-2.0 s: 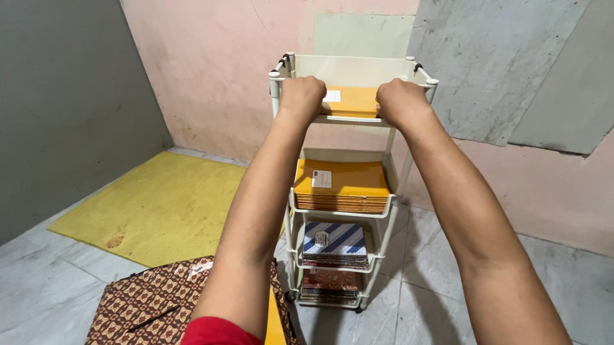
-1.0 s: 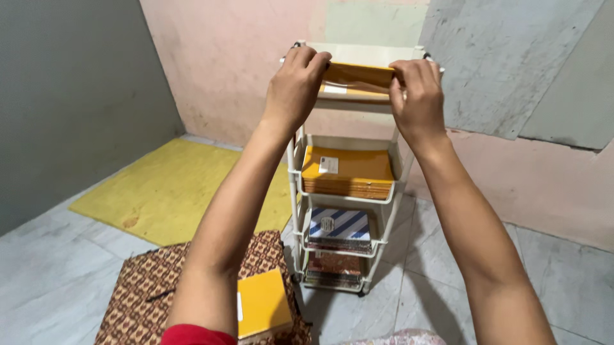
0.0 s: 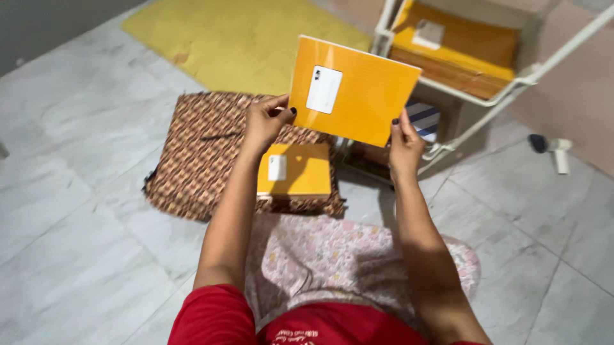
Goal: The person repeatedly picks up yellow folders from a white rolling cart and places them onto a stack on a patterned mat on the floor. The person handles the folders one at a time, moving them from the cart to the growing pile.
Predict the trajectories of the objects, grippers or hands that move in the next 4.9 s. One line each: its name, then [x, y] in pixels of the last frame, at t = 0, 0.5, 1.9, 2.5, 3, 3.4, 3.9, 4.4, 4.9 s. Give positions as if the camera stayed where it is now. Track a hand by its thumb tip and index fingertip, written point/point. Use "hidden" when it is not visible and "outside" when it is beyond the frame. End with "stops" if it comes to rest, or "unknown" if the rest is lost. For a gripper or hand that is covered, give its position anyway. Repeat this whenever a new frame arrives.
yellow folder with white label: [351, 91] [291, 163] [286, 174] [304, 182] stops
left hand: [291, 114]/[291, 98] [257, 181]/[252, 173] [261, 182]/[255, 164] [278, 182]/[276, 165] [397, 63]/[410, 44] outside outside outside outside
right hand: [393, 126]/[402, 110] [328, 175]/[329, 161] [318, 183]/[316, 172] [314, 183]/[314, 172] [415, 74]/[412, 60] outside outside outside outside

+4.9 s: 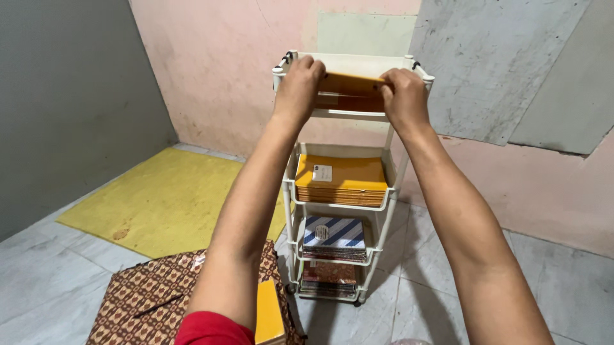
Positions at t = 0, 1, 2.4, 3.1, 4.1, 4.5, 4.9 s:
yellow folder with white label: [351, 83] [309, 184] [253, 306] [252, 303] [265, 317] stops
left hand: [317, 76]/[320, 75] [258, 211]/[256, 198] [215, 336]/[210, 330] [235, 332]/[233, 309] [335, 134]/[338, 123] [336, 111]/[331, 91] [333, 112]/[324, 99]
right hand: [382, 87]/[383, 80] [349, 218]/[353, 204] [292, 314]/[291, 305] [277, 314]/[269, 305] [360, 135]/[358, 128] [371, 114]/[371, 96] [377, 114]/[382, 105]

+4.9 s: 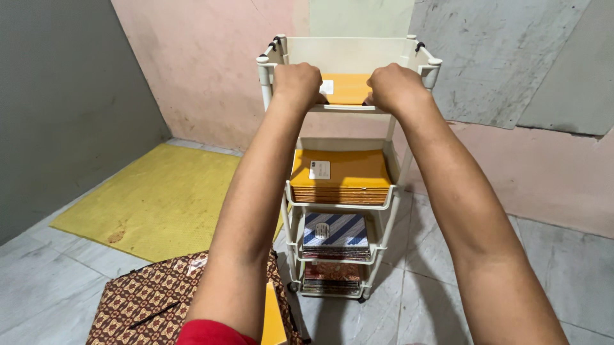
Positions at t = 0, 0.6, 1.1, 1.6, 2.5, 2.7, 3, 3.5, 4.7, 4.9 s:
yellow folder with white label: [346, 88] [349, 80] [337, 87] [339, 126] [246, 289] [243, 306] [244, 313] [245, 314] [263, 325] [263, 325]
left hand: [321, 104]/[310, 90] [317, 78]/[314, 82] [297, 90]/[302, 81] [289, 160]/[265, 136] [207, 323]/[206, 310] [205, 344]/[204, 334] outside/[204, 336] [207, 342]/[205, 335] [282, 245]/[285, 234] [295, 187]/[303, 174]
right hand: [369, 104]/[374, 94] [380, 77]/[379, 76] [375, 90]/[371, 82] [382, 169]/[401, 152] [291, 298]/[288, 284] [289, 313]/[286, 298] [287, 319]/[286, 304] [288, 323]/[287, 308] [297, 254]/[286, 243] [330, 187]/[315, 177]

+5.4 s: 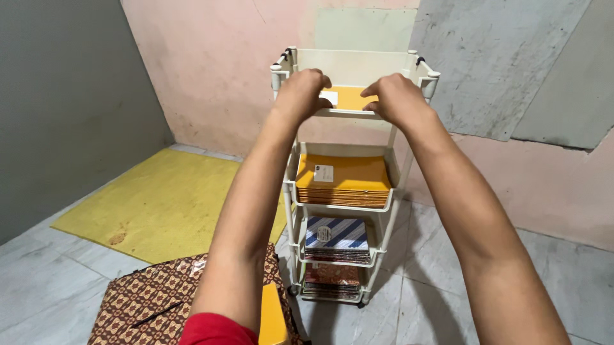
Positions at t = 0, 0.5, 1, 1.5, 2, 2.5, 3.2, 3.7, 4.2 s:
yellow folder with white label: [349, 98] [350, 95] [351, 87] [351, 93] [341, 159] [267, 246] [246, 307] [247, 311] [245, 315]
left hand: [327, 104]/[327, 86] [320, 105]/[314, 93] [316, 85]/[323, 83] [309, 111]/[322, 100] [287, 188]/[275, 166] [220, 279]/[218, 263] [207, 333]/[206, 325] [210, 338]/[207, 327] [209, 340]/[203, 329]
right hand: [369, 110]/[365, 96] [375, 109]/[382, 103] [389, 89]/[381, 81] [391, 121]/[386, 110] [378, 190]/[396, 175] [316, 271]/[316, 260] [290, 318]/[291, 310] [291, 321]/[291, 312] [289, 326]/[289, 309]

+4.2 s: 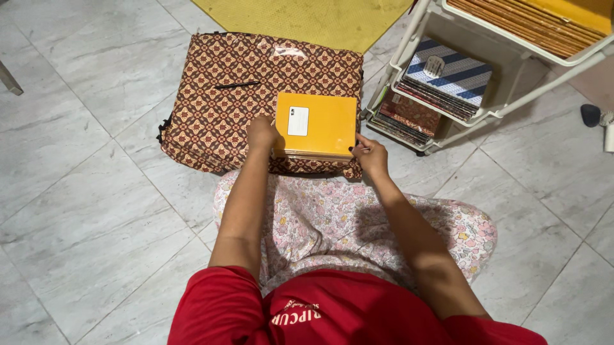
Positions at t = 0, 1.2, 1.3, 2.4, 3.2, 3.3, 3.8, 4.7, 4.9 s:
yellow folder with white label: [316, 125] [344, 142] [344, 142] [344, 142] hidden hidden hidden hidden hidden
yellow folder with white label: [571, 10] [571, 10] outside [551, 50] [322, 116] [318, 120] [317, 126] [316, 126] [334, 138]
left hand: [277, 133]/[272, 122] outside outside [414, 74]/[421, 44] [270, 132]/[274, 121] [269, 136]/[273, 125] [267, 145]/[268, 133] [266, 140]/[262, 120] [317, 100]/[321, 78]
right hand: [353, 150]/[357, 136] [558, 42]/[565, 12] [561, 39]/[568, 11] [551, 111]/[568, 100] [372, 145]/[372, 127] [368, 148]/[368, 130] [365, 153]/[366, 131] [364, 149]/[367, 130] [395, 115]/[398, 97]

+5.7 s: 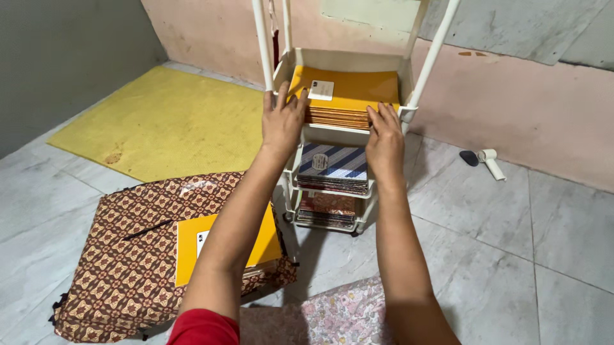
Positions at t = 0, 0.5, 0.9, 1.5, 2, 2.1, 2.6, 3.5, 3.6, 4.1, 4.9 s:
yellow folder with white label: [345, 89] [350, 93] [343, 104] [299, 131] [249, 203] [240, 212] [225, 234] [227, 237] [227, 237] [229, 238] [233, 242]
left hand: [298, 115]/[303, 92] [304, 94]/[307, 91] [306, 128]/[314, 119] [260, 178]/[242, 147] [197, 233]/[198, 224] [191, 241]/[191, 234] [178, 261]/[177, 258] [181, 262]/[181, 257] [181, 262]/[181, 256] [184, 270]/[182, 256] [263, 161]/[271, 142]
right hand: [375, 127]/[370, 107] [374, 126]/[375, 104] [373, 128]/[372, 114] [366, 156]/[372, 144] [312, 218]/[310, 211] [302, 224]/[300, 218] [281, 240]/[280, 237] [283, 245]/[282, 238] [283, 246]/[282, 238] [283, 247]/[282, 239] [342, 147]/[338, 131]

